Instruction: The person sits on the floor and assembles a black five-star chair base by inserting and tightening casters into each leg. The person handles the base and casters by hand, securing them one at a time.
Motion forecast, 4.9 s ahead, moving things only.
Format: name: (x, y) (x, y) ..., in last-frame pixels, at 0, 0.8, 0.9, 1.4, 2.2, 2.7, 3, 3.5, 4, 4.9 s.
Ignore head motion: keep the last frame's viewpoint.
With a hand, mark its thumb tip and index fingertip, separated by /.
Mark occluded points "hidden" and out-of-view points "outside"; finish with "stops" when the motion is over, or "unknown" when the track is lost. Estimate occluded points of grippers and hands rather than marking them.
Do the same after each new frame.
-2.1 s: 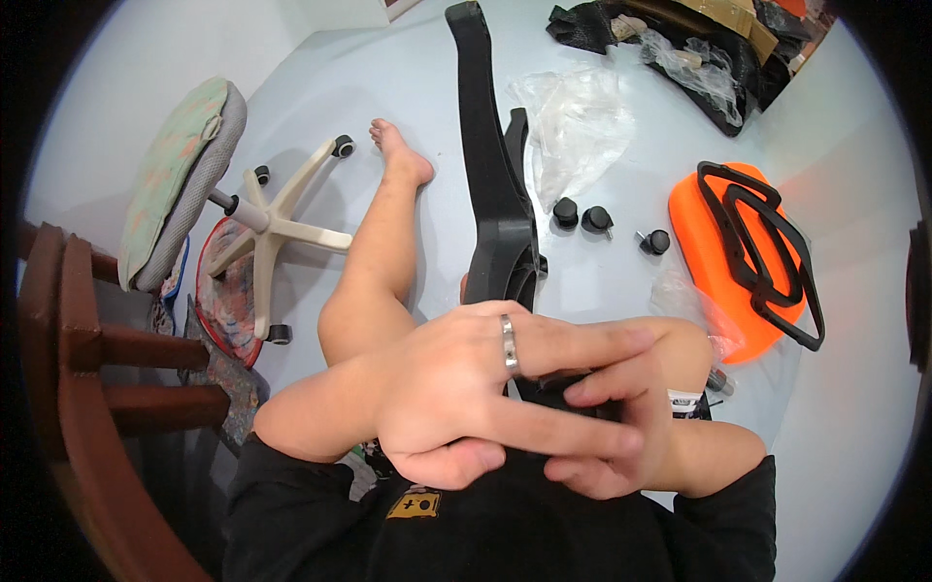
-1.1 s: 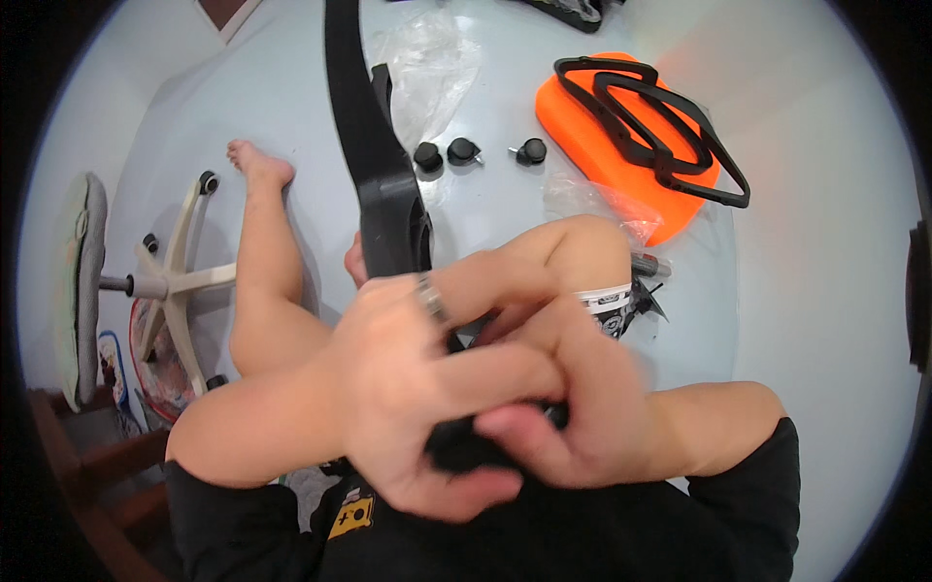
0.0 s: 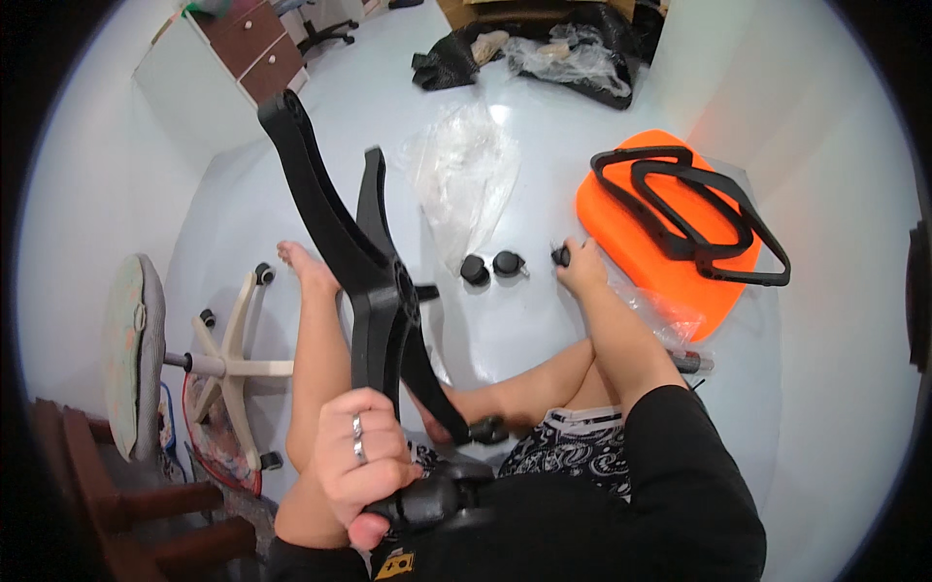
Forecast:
black five-star chair base: (387, 298) (384, 303) (380, 265) (368, 298) (351, 397) (323, 399) (311, 389) (274, 404) (321, 395) (299, 468)
black caster wheel: (454, 496) (483, 488) (481, 472) (463, 470) (512, 571) (531, 573) (521, 575) (508, 581) outside hidden
black caster wheel: (562, 256) (423, 261) (426, 217) (432, 233) (513, 462) (511, 474) (519, 462) (505, 522) (510, 526) outside
left hand: (398, 530)/(414, 471) (453, 519)/(446, 477) (463, 514)/(454, 456) outside/(408, 505) (383, 578)/(384, 428) outside/(410, 427) outside/(420, 424) outside/(387, 403) outside/(407, 463) outside/(528, 479)
right hand: (566, 269)/(569, 247) (438, 241)/(401, 256) (440, 207)/(404, 218) (438, 225)/(434, 217) (541, 450)/(483, 354) (528, 350)/(430, 377) (527, 337)/(435, 382) (537, 486)/(470, 399) (507, 529)/(475, 487) (498, 503)/(464, 487)

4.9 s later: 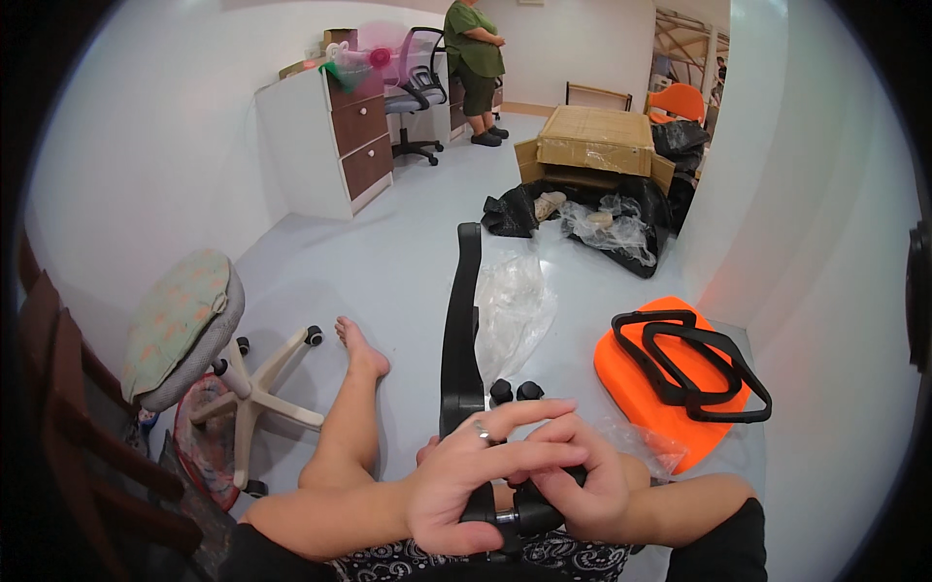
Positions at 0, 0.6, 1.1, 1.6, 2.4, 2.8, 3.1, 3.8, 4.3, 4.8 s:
black five-star chair base: (463, 407) (481, 411) (498, 403) (557, 408) (555, 432) (545, 423) (559, 430) (552, 430) (516, 393) (495, 403)
black caster wheel: hidden hidden hidden hidden hidden hidden hidden hidden (544, 501) (522, 507)
black caster wheel: (542, 502) (575, 502) (573, 504) (589, 527) (575, 522) (574, 517) (581, 529) (579, 490) (535, 461) (565, 477)
left hand: (494, 553)/(566, 438) (535, 548)/(596, 499) (534, 534)/(581, 486) (499, 544)/(580, 505) (500, 535)/(568, 488) (525, 541)/(589, 470) (520, 543)/(580, 477) (503, 483)/(494, 459) (428, 455)/(424, 440) (456, 523)/(467, 503)
right hand: (537, 477)/(522, 461) (565, 491)/(551, 469) (555, 490)/(548, 453) (557, 513)/(549, 489) (547, 553)/(562, 503) (542, 551)/(566, 497) (554, 558)/(573, 508) (546, 521)/(578, 467) (514, 466)/(524, 439) (561, 502)/(558, 442)

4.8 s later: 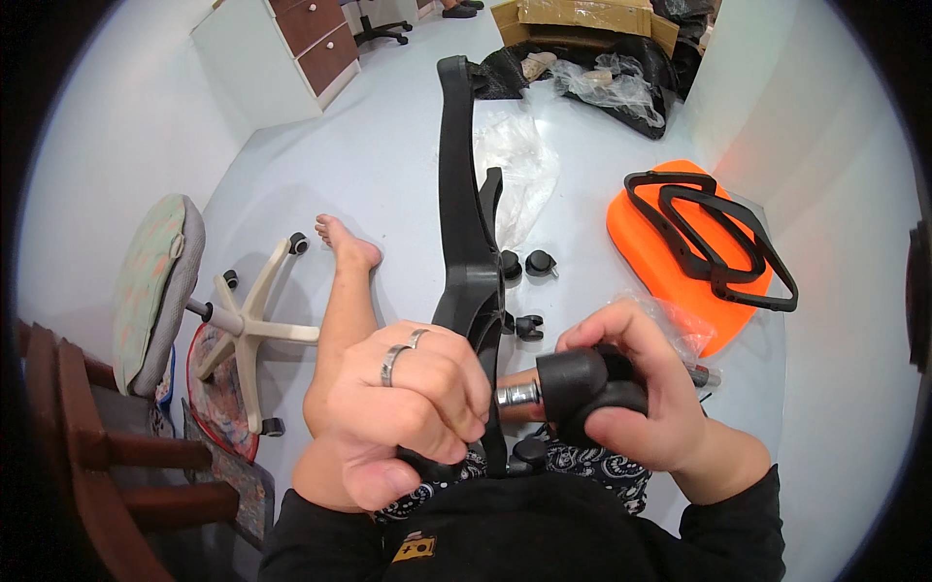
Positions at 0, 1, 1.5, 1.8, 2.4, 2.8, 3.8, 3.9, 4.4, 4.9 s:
black five-star chair base: (475, 291) (501, 310) (507, 317) (510, 329) (564, 343) (544, 320) (448, 325) (447, 332) (462, 328) (456, 358)
black caster wheel: (590, 393) (577, 458) (590, 467) (595, 469) (611, 470) (610, 478) (607, 500) (612, 500) (611, 501) hidden
left hand: (431, 492)/(451, 447) (519, 511)/(486, 472) (503, 497)/(550, 432) (520, 511)/(621, 428) (577, 534)/(638, 450) (580, 554)/(664, 461) (529, 581)/(641, 551) (527, 576)/(634, 554) (551, 553)/(606, 527) (525, 560)/(551, 546)
right hand: (585, 432)/(576, 339) (558, 498)/(575, 447) (543, 491)/(568, 484) (550, 464)/(576, 456) (575, 497)/(600, 480) (721, 362)/(669, 340) (684, 342)/(594, 370) (676, 327)/(591, 365) (693, 324)/(613, 359) (640, 369)/(562, 392)

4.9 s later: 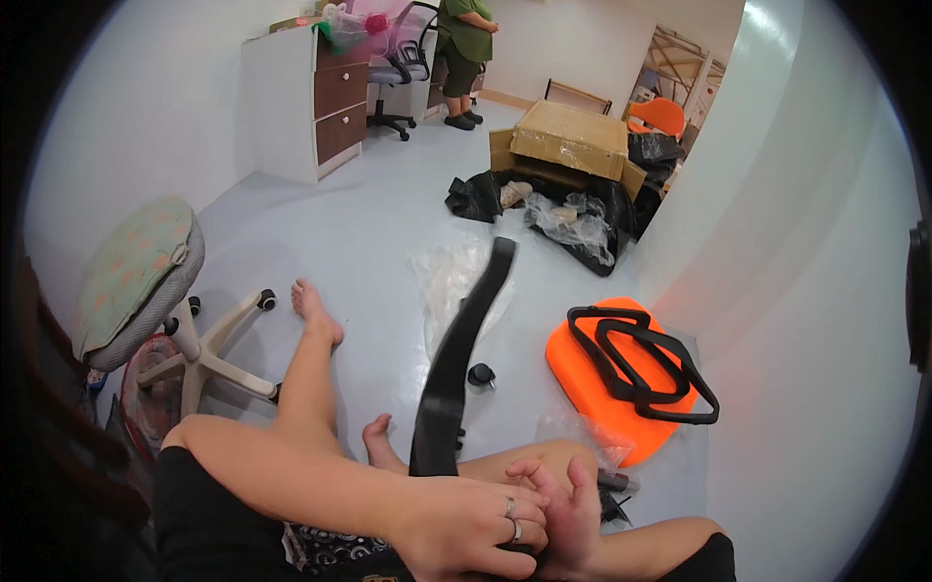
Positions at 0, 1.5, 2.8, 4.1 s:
black five-star chair base: (438, 422) (368, 461) (383, 414) (378, 384)
black caster wheel: hidden (422, 541) (444, 512) (430, 470)
left hand: outside/(503, 572) outside outside/(432, 579) (350, 216)/(372, 250)
right hand: (572, 453)/(507, 467) (461, 566)/(415, 559) (409, 424)/(384, 446) (398, 369)/(368, 377)

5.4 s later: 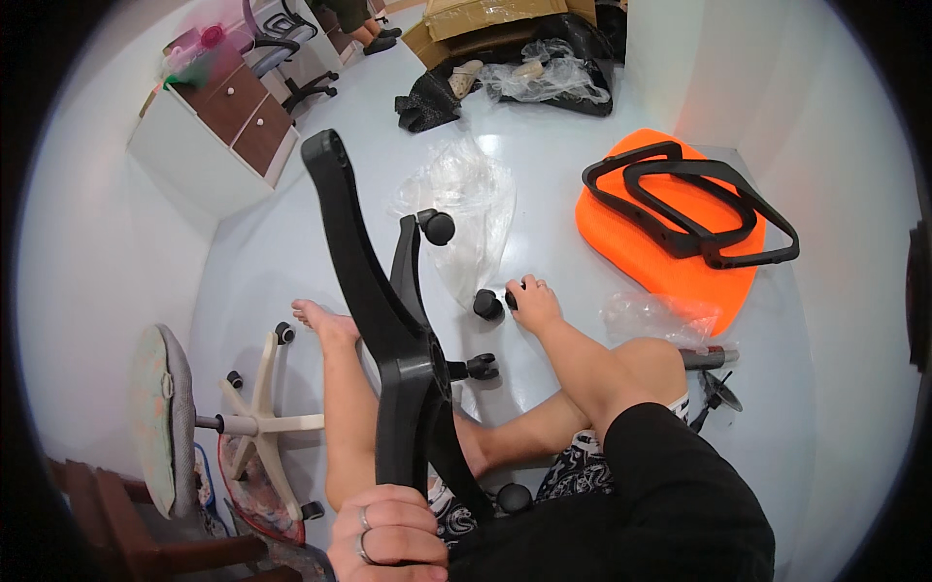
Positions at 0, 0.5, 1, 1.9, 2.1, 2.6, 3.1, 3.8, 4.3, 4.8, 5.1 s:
black five-star chair base: (415, 375) (425, 392) (354, 436) (345, 434) (340, 418) (381, 406) (374, 407) (367, 410) (413, 419) (413, 420) (392, 423)
black caster wheel: (481, 367) (503, 405) (420, 453) (421, 455) (424, 451) (431, 451) (438, 451) (454, 454) (468, 457) (469, 458) (456, 470)
black caster wheel: (513, 498) (542, 532) (498, 571) hidden hidden hidden hidden hidden hidden hidden hidden
black caster wheel: (515, 297) (545, 245) (543, 439) (530, 477) (526, 512) (574, 496) (550, 512) (570, 492) (555, 515) (560, 527) (550, 526)
left hand: (445, 581)/(438, 568) outside/(440, 518) (469, 515)/(421, 502) (453, 488)/(439, 486) (462, 487)/(454, 487) (523, 513)/(526, 510) (502, 518)/(485, 521) (511, 529)/(496, 513) outside/(424, 533) outside/(442, 519) outside/(439, 516)
right hand: (517, 313)/(512, 287) (557, 249)/(556, 210) (606, 500)/(586, 436) (586, 522)/(556, 446) (633, 440)/(498, 360) (559, 543)/(513, 474) (532, 551)/(491, 488) (552, 532)/(521, 470) (527, 545)/(512, 502) (524, 552)/(517, 525) (517, 551)/(502, 529)

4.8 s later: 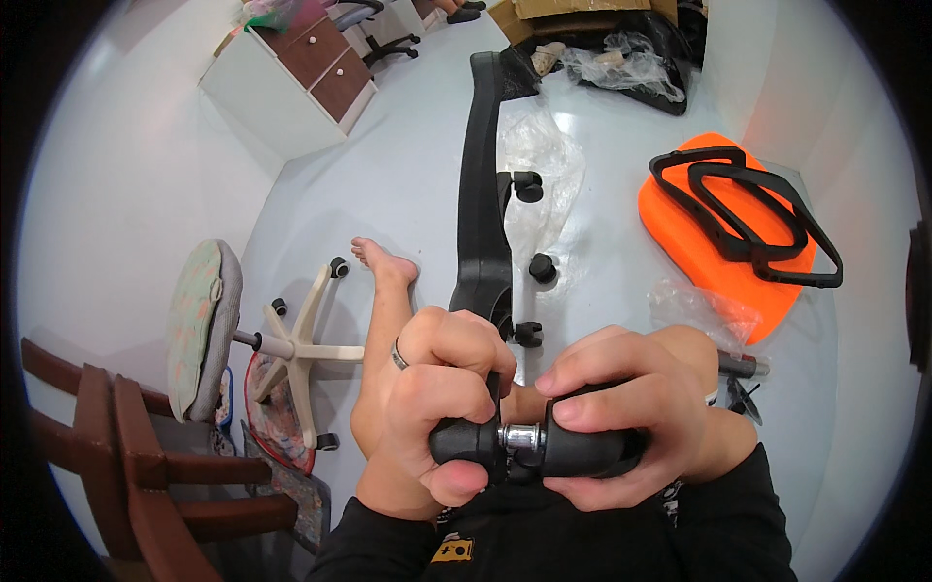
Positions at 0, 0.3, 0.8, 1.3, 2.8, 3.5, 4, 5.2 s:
black five-star chair base: (485, 288) (467, 287) (442, 292) (422, 317) (445, 311) (380, 341) (407, 369) (445, 367)
black caster wheel: (527, 333) (513, 342) hidden hidden hidden hidden hidden (498, 389)
black caster wheel: (590, 439) (581, 436) (581, 449) (600, 419) hidden (614, 439) (561, 471) (605, 480)
left hand: (469, 505)/(483, 405) (476, 484)/(481, 402) (505, 464)/(541, 426) (523, 499)/(624, 472) (553, 499)/(644, 477) (382, 493)/(589, 334) outside/(606, 372) outside
right hand: (547, 469)/(556, 412) (540, 467)/(540, 417) (595, 460)/(552, 418) (637, 300)/(555, 359) (697, 287)/(595, 311) (700, 404)/(589, 380) (588, 403)/(547, 400) (609, 466)/(565, 456)

